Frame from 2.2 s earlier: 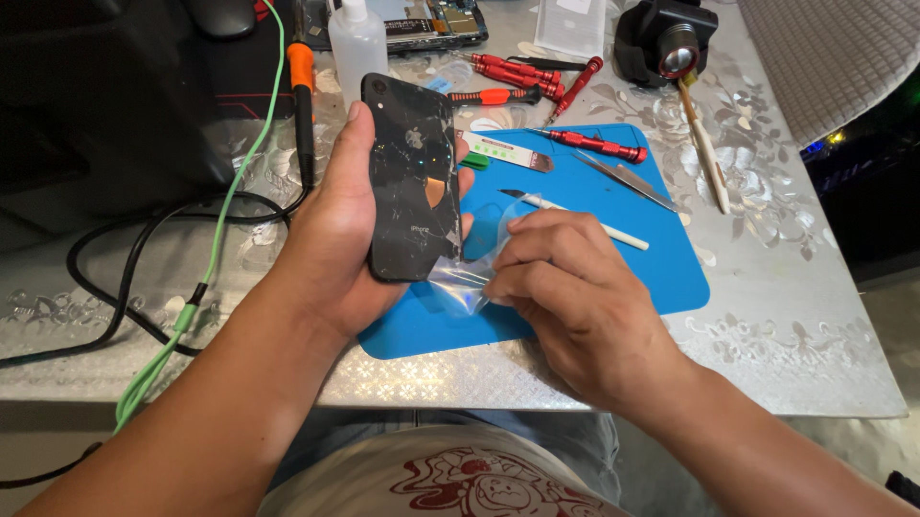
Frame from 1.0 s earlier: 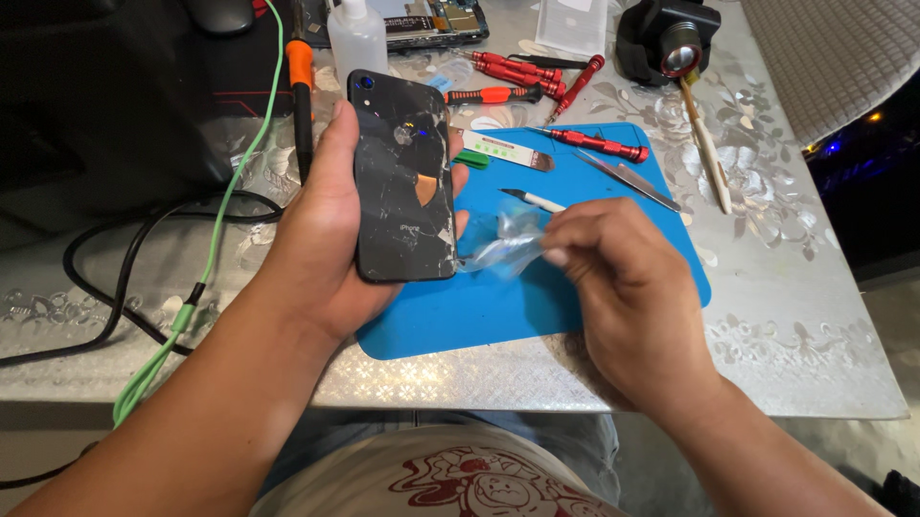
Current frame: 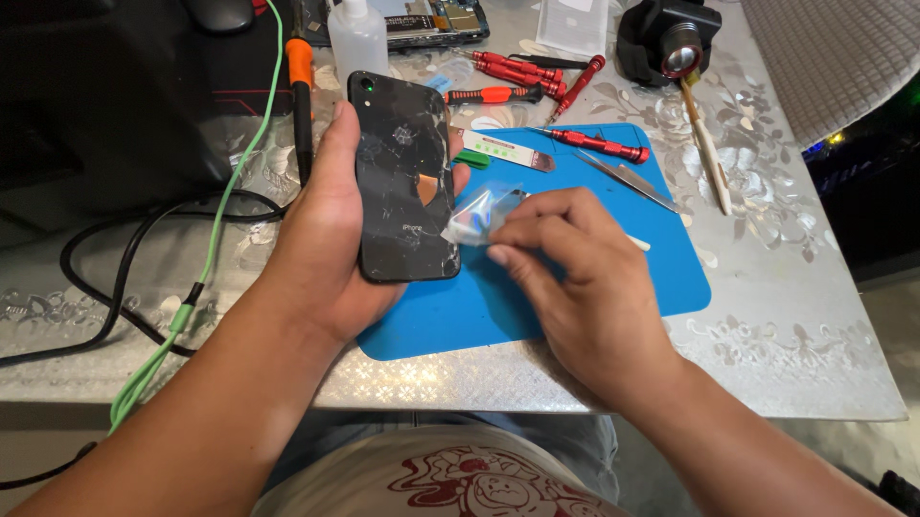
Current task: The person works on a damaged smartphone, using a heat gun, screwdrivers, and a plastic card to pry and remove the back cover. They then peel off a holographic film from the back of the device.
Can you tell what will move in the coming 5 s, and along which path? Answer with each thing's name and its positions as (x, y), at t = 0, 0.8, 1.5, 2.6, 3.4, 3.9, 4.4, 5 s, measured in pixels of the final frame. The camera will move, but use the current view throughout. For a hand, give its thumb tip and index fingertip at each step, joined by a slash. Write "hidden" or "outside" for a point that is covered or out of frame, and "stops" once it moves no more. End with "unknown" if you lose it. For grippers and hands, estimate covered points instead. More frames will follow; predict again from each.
black iPhone with cracked back: (404, 177) (420, 271) (435, 259) (415, 283) stops
clear holographic plastic film: (479, 218) (443, 122) (497, 122) (505, 139) (512, 150) (619, 129) (670, 97) (655, 110)
left hand: (341, 106)/(425, 112) (374, 192)/(432, 213) (423, 175)/(451, 177) (358, 146)/(356, 127) (512, 135)/(469, 100) (593, 117)/(591, 108) (634, 93)/(632, 84) (632, 91)/(640, 70)
right hand: (497, 260)/(499, 239) (471, 152)/(466, 128) (536, 140)/(528, 126) (543, 159)/(539, 144) (550, 156)/(547, 137) (644, 154)/(646, 115) (689, 178)/(695, 149) (678, 183)/(677, 166)

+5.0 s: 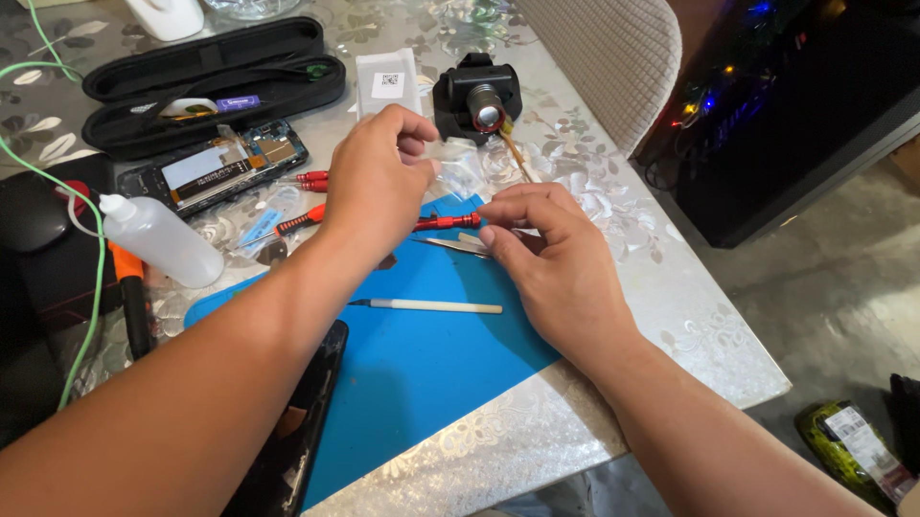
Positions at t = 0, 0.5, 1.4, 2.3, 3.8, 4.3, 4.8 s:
black iPhone with cracked back: (292, 416) (292, 416) (292, 416) (292, 416) (292, 396) (304, 326) (310, 308)
clear holographic plastic film: (454, 168) (433, 164) (455, 152) (393, 129) (331, 161) stops
left hand: (429, 157)/(430, 136) (417, 164)/(418, 141) (426, 146)/(436, 127) (416, 150)/(411, 148) (269, 378)/(237, 296) (245, 333)/(238, 268) (268, 343)/(232, 253)
right hand: (485, 236)/(480, 219) (484, 233)/(480, 217) (481, 234)/(476, 217) (474, 235)/(470, 219) (365, 408)/(354, 395) (362, 344)/(355, 305) (371, 327)/(364, 288)

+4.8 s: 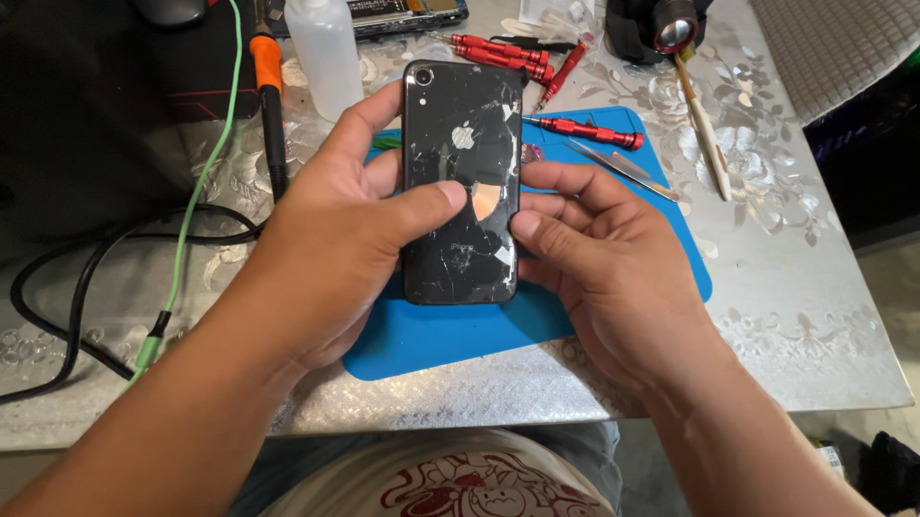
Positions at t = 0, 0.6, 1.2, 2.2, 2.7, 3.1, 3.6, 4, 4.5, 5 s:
black iPhone with cracked back: (461, 182) (466, 181) (478, 185) (473, 189) (443, 203) (423, 210) (442, 216) (440, 216) (437, 238) (446, 233)
left hand: (448, 194)/(413, 95) (449, 194)/(416, 86) (460, 218)/(436, 84) (459, 220)/(428, 90) (422, 211)/(351, 104) (400, 206)/(331, 132) (391, 189)/(376, 139) (388, 208)/(368, 142) (380, 203)/(371, 146) (392, 187)/(394, 135)
right hand: (531, 219)/(528, 179) (528, 214)/(524, 179) (526, 195)/(528, 183) (512, 206)/(519, 194) (502, 223)/(505, 194) (513, 228)/(508, 212) (530, 229)/(523, 214) (547, 224)/(534, 212) (567, 216)/(564, 201) (574, 214)/(570, 188)

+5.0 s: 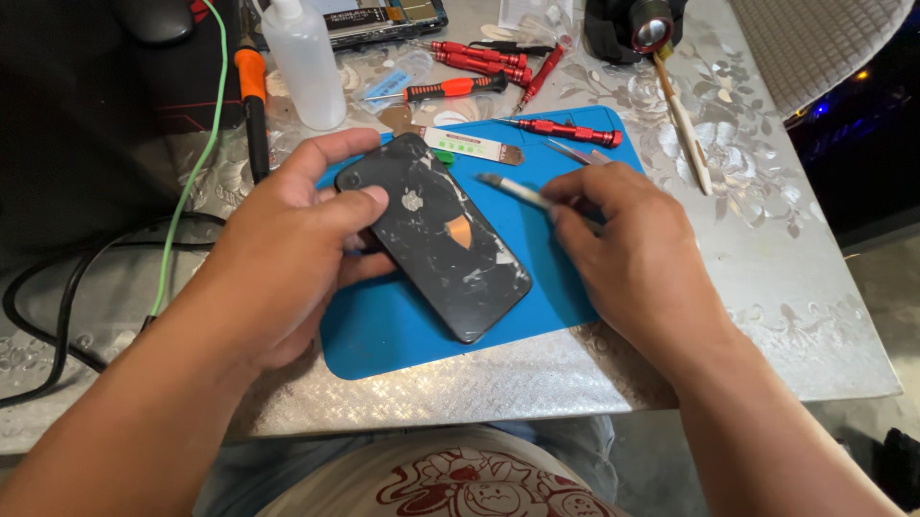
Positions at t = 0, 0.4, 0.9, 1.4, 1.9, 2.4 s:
black iPhone with cracked back: (434, 237) (440, 259) (430, 276) stops
white-handled craft knife: (546, 204) (548, 179) (529, 208) (507, 234) (478, 236) (470, 231)
left hand: (381, 193)/(383, 143) (411, 282)/(380, 173) (390, 336)/(369, 205) (396, 340)/(377, 206) (394, 339)/(390, 220) (400, 339)/(393, 217)
right hand: (560, 216)/(556, 190) (570, 208)/(555, 191) (543, 229)/(533, 210) (522, 253)/(507, 239) (514, 258)/(494, 240) (523, 251)/(491, 235)

